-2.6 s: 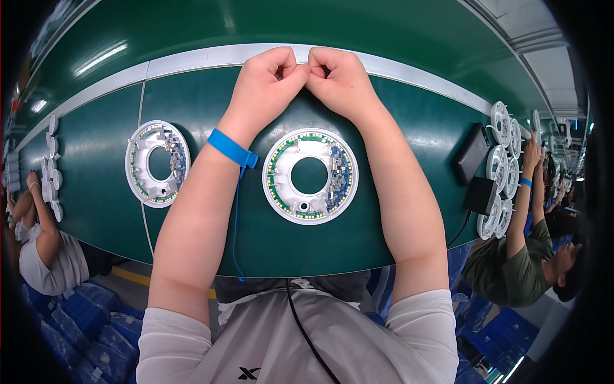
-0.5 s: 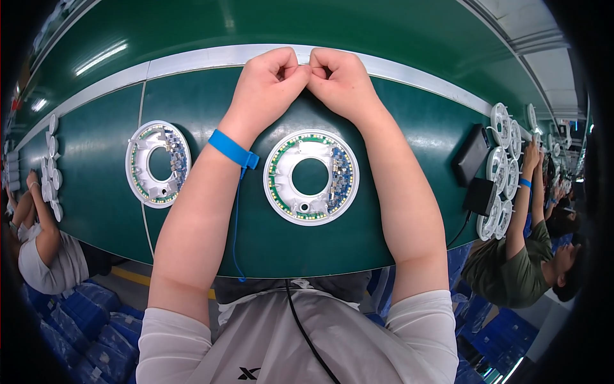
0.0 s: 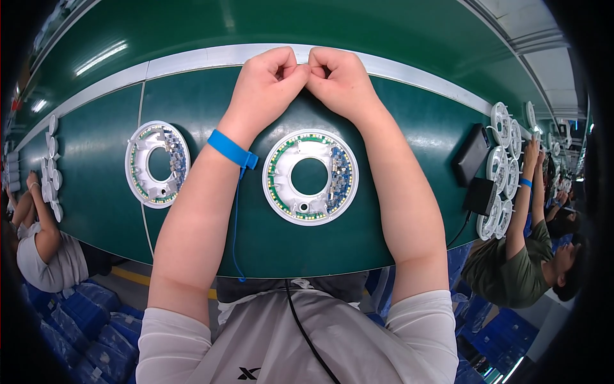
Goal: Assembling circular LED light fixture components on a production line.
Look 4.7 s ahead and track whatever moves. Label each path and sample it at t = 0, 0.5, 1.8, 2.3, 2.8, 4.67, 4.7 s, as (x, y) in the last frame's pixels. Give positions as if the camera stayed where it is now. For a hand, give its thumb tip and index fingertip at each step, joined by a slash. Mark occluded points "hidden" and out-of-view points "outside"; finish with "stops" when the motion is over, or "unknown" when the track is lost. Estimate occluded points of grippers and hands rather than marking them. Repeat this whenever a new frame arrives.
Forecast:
right hand: (302, 74)/(326, 80) (301, 73)/(326, 79) (304, 80)/(324, 81) (307, 81)/(321, 81) (307, 82)/(322, 81) (305, 84)/(313, 81) (305, 84)/(313, 81)

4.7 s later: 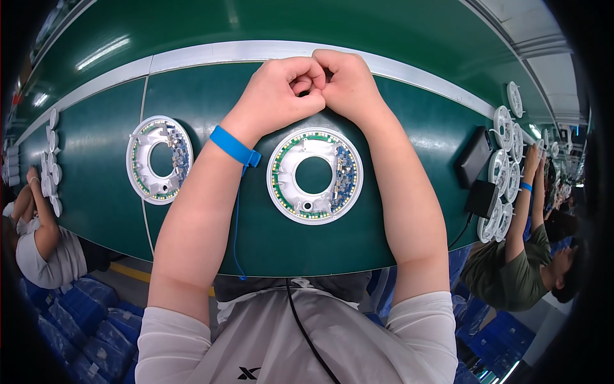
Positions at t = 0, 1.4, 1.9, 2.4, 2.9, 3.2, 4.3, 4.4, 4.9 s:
left hand: (311, 95)/(316, 90) (310, 85)/(310, 85) (313, 81)/(312, 81) (313, 77)/(296, 82) (315, 75)/(287, 85) (314, 75)/(288, 85) (313, 75)/(293, 84) stops
right hand: (310, 82)/(318, 79) (310, 78)/(324, 78) (307, 77)/(326, 80) (310, 71)/(345, 79) (315, 60)/(348, 79) (318, 60)/(348, 78) (315, 62)/(344, 79) stops

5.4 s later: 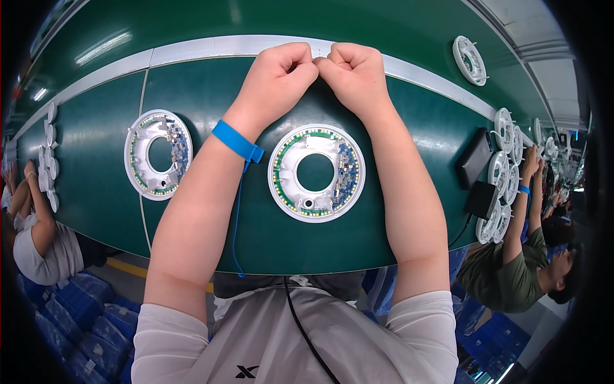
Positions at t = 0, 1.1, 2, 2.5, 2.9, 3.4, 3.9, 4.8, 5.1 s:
white circular LED fixture with circuit board: (469, 60) (469, 60) (435, 36) (413, 29) (402, 31) (398, 32) (396, 58) (355, 79) (356, 76)
left hand: (313, 68)/(297, 78) (312, 64)/(311, 64) (324, 65)/(316, 68) (326, 65)/(318, 70) (324, 66)/(316, 70) (325, 64)/(318, 69) (326, 65)/(316, 69) (346, 118)/(360, 84) (345, 113)/(353, 77)
right hand: (320, 64)/(347, 77) (320, 67)/(346, 77) (439, 52)/(451, 54) (426, 43)/(428, 47) (426, 42)/(429, 47) (429, 42)/(429, 47) (420, 38)/(419, 39) (371, 43)/(370, 31) (398, 36)/(394, 31)

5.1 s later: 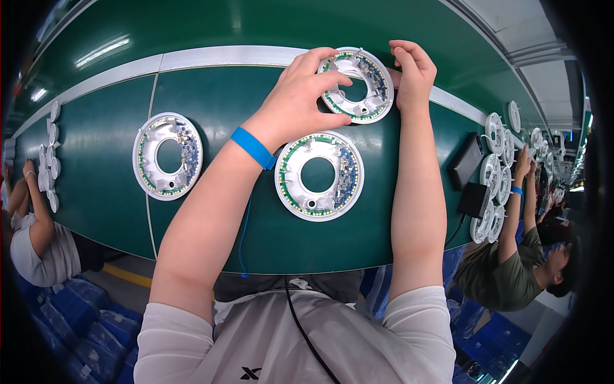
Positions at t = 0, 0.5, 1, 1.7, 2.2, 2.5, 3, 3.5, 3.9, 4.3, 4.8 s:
white circular LED fixture with circuit board: (355, 85) (347, 76) (347, 76) (348, 78) (349, 79) (349, 79) (349, 80) (348, 80) (347, 79) (346, 83) (331, 89)
left hand: (343, 120)/(351, 87) (341, 119)/(339, 87) (341, 119)/(336, 93) (340, 117)/(324, 101) (341, 119)/(329, 99) (342, 118)/(328, 101) (339, 118)/(326, 101) (327, 99)/(326, 96) (327, 97)/(325, 96) (331, 97)/(334, 95) (324, 99)/(335, 94)
right hand: (392, 48)/(388, 43) (377, 57)/(369, 50) (376, 57)/(368, 49) (373, 57)/(366, 49) (374, 56)/(367, 49) (374, 56)/(366, 48) (373, 56)/(367, 49) (373, 57)/(366, 49) (372, 55)/(366, 49) (365, 56)/(362, 49) (347, 59)/(345, 52)

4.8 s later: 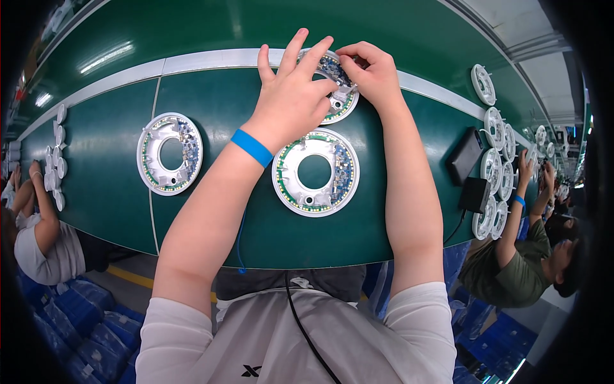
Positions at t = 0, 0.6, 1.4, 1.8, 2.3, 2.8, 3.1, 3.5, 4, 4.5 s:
white circular LED fixture with circuit board: (321, 86) (316, 85) (300, 86) (300, 87) (300, 86) (298, 86) (298, 87) (297, 86) stops
left hand: (318, 97)/(330, 93) (318, 96)/(330, 91) (314, 93)/(312, 89) (309, 91)/(315, 90) (309, 90)/(313, 91) (309, 91)/(310, 91) (309, 92)/(307, 90) (306, 86)/(309, 83) (277, 48)/(266, 34) (282, 50)/(274, 40)
right hand: (341, 59)/(339, 52) (337, 58)/(334, 53) (326, 59)/(322, 53) (324, 59)/(321, 53) (325, 60)/(320, 54) (323, 59)/(320, 53) (323, 61)/(319, 55) (322, 60)/(318, 55) (324, 54)/(323, 49) (324, 55)/(324, 50)

